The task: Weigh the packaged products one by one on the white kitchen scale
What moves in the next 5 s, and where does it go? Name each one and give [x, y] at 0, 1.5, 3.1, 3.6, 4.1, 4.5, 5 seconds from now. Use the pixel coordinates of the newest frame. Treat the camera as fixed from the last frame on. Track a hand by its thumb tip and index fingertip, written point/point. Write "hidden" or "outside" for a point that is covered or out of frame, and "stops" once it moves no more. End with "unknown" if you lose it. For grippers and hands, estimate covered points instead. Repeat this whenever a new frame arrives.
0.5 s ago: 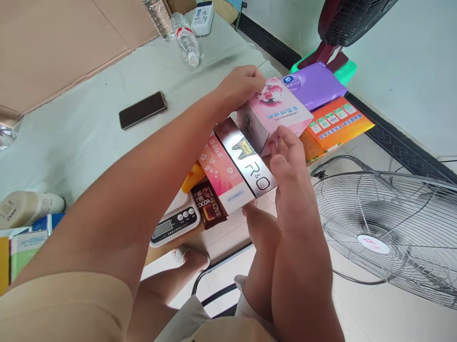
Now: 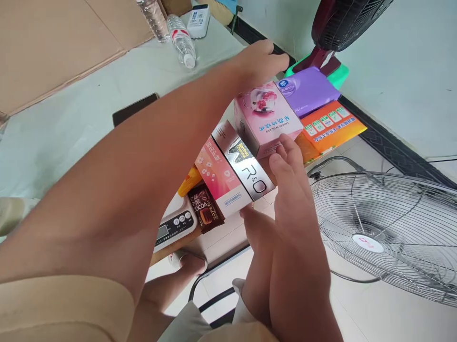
left hand: [278, 68]/[274, 75] [279, 82]/[272, 91] [175, 68]/[182, 80] [62, 271]/[77, 266] outside/[5, 287] [23, 288]/[44, 266] [42, 278]/[55, 255]
right hand: [270, 153]/[278, 130] [258, 152]/[270, 133] [411, 207]/[350, 206] [33, 305]/[76, 318] [8, 302]/[25, 287] [9, 237]/outside [26, 237]/[5, 219]

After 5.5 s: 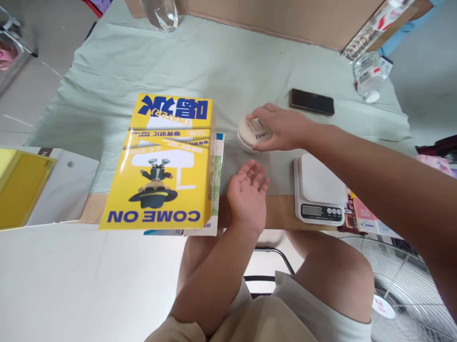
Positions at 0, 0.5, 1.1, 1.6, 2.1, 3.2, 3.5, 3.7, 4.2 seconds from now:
round cream Dove jar: [254, 133] [284, 172] [351, 176] [336, 172] outside [435, 209] [440, 213] [456, 217] outside
left hand: [243, 172]/[250, 162] [279, 182]/[274, 162] [355, 198]/[340, 168] [331, 201]/[321, 164] outside [442, 192]/[448, 193] [442, 199]/[450, 193] [447, 200]/[450, 191] [448, 202]/[451, 194]
right hand: [251, 150]/[246, 121] [278, 192]/[283, 159] [330, 187]/[347, 163] [348, 201]/[354, 162] outside [422, 214]/[447, 199] [432, 220]/[445, 199] outside outside/[452, 204]

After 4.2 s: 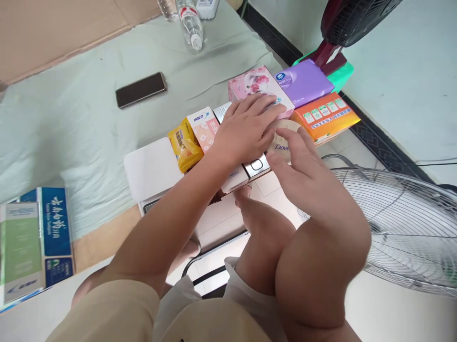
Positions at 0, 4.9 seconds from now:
left hand: [274, 129]/[285, 115] outside/[34, 196]
right hand: [265, 153]/[270, 133] [81, 209]/[77, 119]

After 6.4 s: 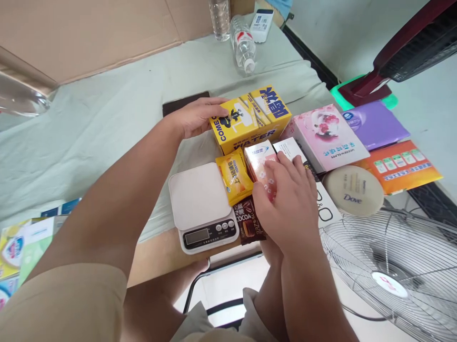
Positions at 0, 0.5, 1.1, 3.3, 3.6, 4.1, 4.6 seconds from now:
yellow COME ON WATER box: [251, 120] [254, 123] [252, 123] [262, 121] stops
light green and white toothpaste box: [34, 247] [34, 247] [34, 247] [139, 223] [182, 212] [183, 218] [184, 226]
left hand: [230, 114]/[237, 106] [235, 117]/[243, 109] [230, 110]/[233, 108] [135, 260]/[132, 216] [184, 234]/[183, 201] [146, 245]/[160, 208] [219, 289]/[172, 260]
right hand: [261, 182]/[263, 163] [257, 181]/[258, 165] [258, 178]/[257, 167] [145, 259]/[145, 215] [173, 251]/[174, 209] [203, 224]/[204, 194] [189, 264]/[185, 225]

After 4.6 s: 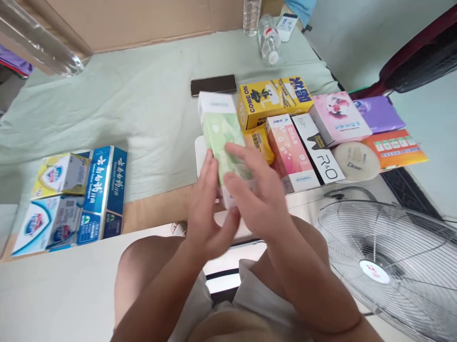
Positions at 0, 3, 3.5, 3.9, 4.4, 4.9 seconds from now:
light green and white toothpaste box: [225, 144] hidden [302, 147] stops
blue Yunnan Baiyao toothpaste box: [104, 192] [111, 183] [118, 154] [202, 140] [221, 147] [218, 143]
left hand: [242, 205]/[221, 156] [110, 203]/[115, 186] [46, 218]/[99, 172] [183, 186]/[200, 154] [207, 173]/[209, 152] [207, 175]/[212, 151]
right hand: [226, 171]/[222, 149] [109, 233]/[108, 199] [125, 218]/[122, 190] [191, 195]/[194, 167] [214, 176]/[217, 152] [209, 178]/[204, 157]

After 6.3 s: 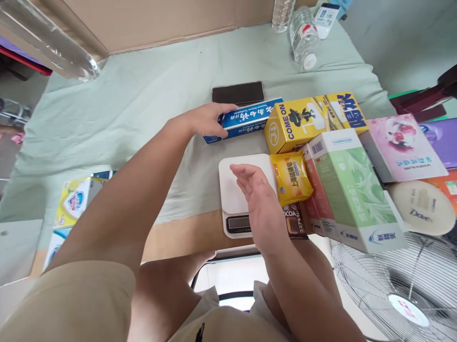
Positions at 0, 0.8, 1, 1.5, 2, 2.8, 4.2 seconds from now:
white and blue Safeguard soap box: [56, 245] [56, 245] [56, 245] [57, 271] [62, 259] [267, 196] [410, 259]
left hand: [226, 136]/[237, 113] [116, 240]/[122, 224] [21, 288]/[25, 256] [39, 271]/[62, 260] [36, 305]/[36, 265] [232, 187]/[228, 178] [280, 233]/[284, 214]
right hand: [252, 174]/[229, 171] [203, 200]/[194, 198] [151, 239]/[147, 230] [77, 288]/[86, 252] [71, 304]/[85, 231] [263, 209]/[273, 170] [371, 264]/[440, 267]

